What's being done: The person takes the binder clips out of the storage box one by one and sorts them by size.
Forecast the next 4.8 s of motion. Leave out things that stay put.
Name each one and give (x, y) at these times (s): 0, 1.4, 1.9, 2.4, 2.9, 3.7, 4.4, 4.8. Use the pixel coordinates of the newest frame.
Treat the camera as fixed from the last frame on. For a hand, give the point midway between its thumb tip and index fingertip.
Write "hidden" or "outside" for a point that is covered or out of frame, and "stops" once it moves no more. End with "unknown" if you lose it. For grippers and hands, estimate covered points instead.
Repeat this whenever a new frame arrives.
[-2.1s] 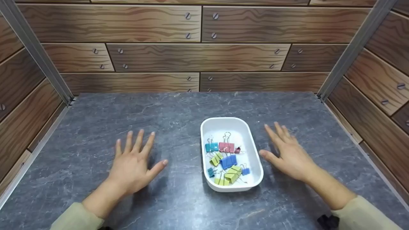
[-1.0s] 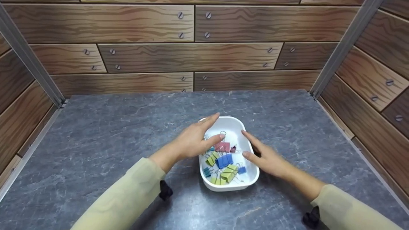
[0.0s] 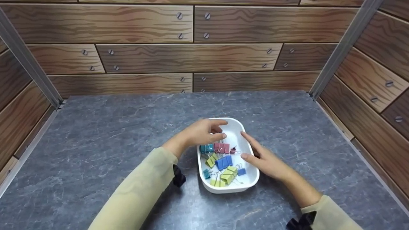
large pink binder clip: (222, 148) (221, 142) (211, 131) (185, 127) (177, 132) (179, 135) stops
left hand: (233, 132) (229, 132) (220, 121) (194, 115) (185, 121) (186, 124) (184, 120) (192, 119)

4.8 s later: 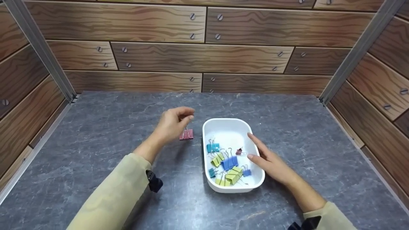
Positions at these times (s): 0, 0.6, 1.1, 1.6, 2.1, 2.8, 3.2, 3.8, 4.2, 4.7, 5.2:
large blue binder clip: (230, 163) (230, 163) (230, 163) (230, 163) (230, 163) (230, 162) (230, 162) (228, 158) (224, 146) (209, 131) (189, 123)
left hand: (201, 118) (228, 137) (236, 147) (237, 152) (237, 153) (238, 153) (238, 152) (238, 148) (233, 135) (218, 120) (197, 113)

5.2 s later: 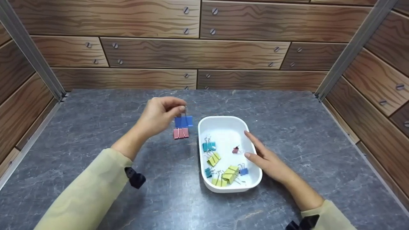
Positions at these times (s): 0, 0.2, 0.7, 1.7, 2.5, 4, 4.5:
large blue binder clip: (184, 121) (177, 120) (165, 120) (162, 132) stops
left hand: (192, 111) (185, 109) (174, 109) (170, 120) (170, 123) (237, 157) (242, 163)

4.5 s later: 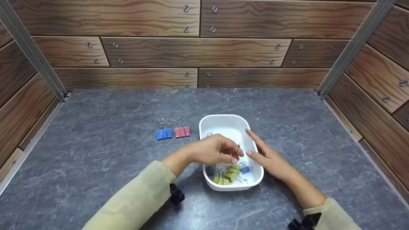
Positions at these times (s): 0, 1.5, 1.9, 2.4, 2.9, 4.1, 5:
large yellow binder clip: (232, 172) (232, 172) (232, 172) (232, 172) (234, 175) (220, 163) (185, 137)
left hand: (243, 161) (245, 173) (246, 174) (246, 175) (247, 170) (233, 154) (194, 129)

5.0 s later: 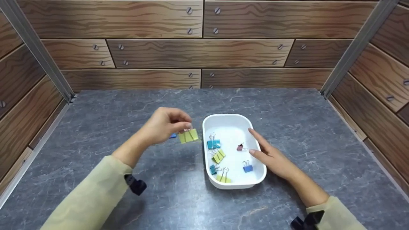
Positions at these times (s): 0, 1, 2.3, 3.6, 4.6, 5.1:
large yellow binder clip: (189, 136) (149, 126) (148, 134) stops
left hand: (198, 128) (156, 120) (158, 127) (155, 116) (228, 150) (235, 159)

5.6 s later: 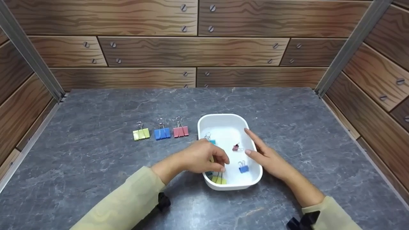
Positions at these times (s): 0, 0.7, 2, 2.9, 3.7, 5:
medium yellow binder clip: (219, 180) (219, 180) (219, 180) (221, 177) (222, 158) (182, 147)
left hand: (231, 169) (230, 172) (229, 172) (231, 168) (230, 148) (190, 140)

